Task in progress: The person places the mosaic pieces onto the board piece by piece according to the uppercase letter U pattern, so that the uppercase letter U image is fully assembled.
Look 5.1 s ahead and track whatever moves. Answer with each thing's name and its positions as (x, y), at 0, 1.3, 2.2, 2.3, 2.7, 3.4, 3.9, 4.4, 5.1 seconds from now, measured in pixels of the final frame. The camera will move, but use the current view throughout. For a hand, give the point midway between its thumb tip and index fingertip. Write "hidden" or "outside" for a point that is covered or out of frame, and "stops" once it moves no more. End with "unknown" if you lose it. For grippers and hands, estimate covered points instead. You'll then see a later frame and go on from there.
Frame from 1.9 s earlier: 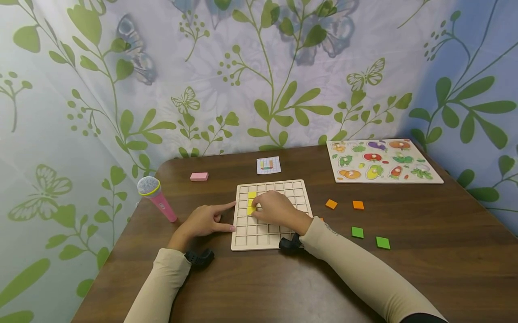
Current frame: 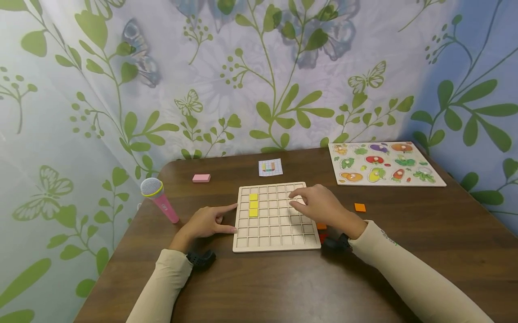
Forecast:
right hand: (293, 202) (331, 218) (338, 235) (337, 235) (334, 234) (331, 240) (338, 249) (341, 255) (340, 255)

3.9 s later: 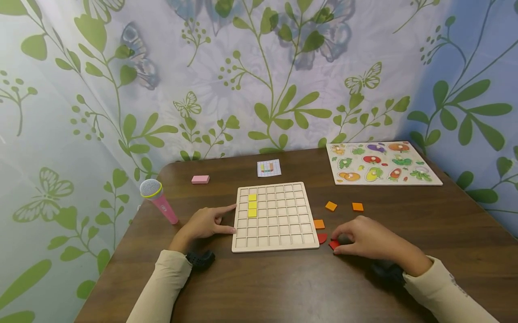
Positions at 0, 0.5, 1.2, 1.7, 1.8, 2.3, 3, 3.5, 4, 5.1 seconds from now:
red quarter-circle tile: (333, 244) (333, 249) (334, 250) (332, 251) (332, 251) (331, 249) (326, 239) (320, 237) (314, 233) (296, 230)
right hand: (336, 247) (339, 253) (337, 253) (338, 253) (337, 253) (336, 252) (332, 244) (326, 243) (320, 239) (302, 236)

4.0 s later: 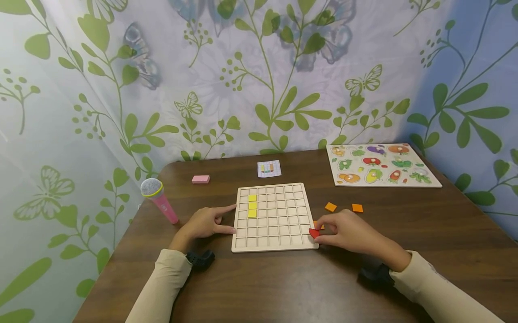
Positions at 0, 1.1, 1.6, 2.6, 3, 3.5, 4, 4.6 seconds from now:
red quarter-circle tile: (314, 233) (296, 230) (286, 228) (261, 228) (256, 227) (252, 223) stops
right hand: (320, 239) (302, 236) (291, 232) (265, 233) (260, 231) (256, 225) stops

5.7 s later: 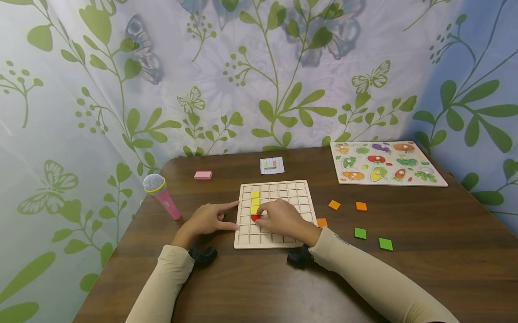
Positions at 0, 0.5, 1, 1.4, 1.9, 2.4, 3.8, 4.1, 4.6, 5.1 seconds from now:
right hand: (260, 221) (260, 221) (263, 220) (278, 213) (302, 212) (316, 210) (331, 225) (331, 227) (330, 226) (328, 223)

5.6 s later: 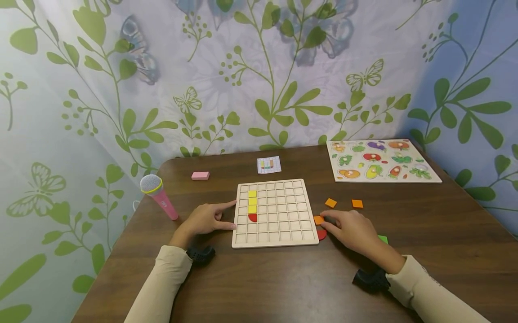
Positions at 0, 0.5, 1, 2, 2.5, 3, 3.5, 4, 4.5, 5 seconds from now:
orange square tile: (319, 220) (321, 219) (322, 213) (307, 215) (299, 216) (296, 216) (323, 217) (323, 214) (308, 214) (294, 210)
right hand: (324, 222) (327, 222) (329, 216) (312, 218) (305, 219) (302, 218) (329, 221) (329, 218) (314, 216) (299, 213)

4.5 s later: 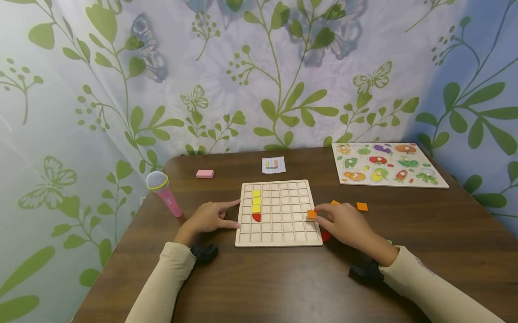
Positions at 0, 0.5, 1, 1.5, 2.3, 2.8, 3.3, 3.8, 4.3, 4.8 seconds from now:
orange square tile: (312, 214) (299, 211) (288, 208) stops
right hand: (318, 217) (303, 213) (292, 209) (290, 208) (292, 206) (300, 202) (327, 201) (349, 205) (374, 224) (395, 245)

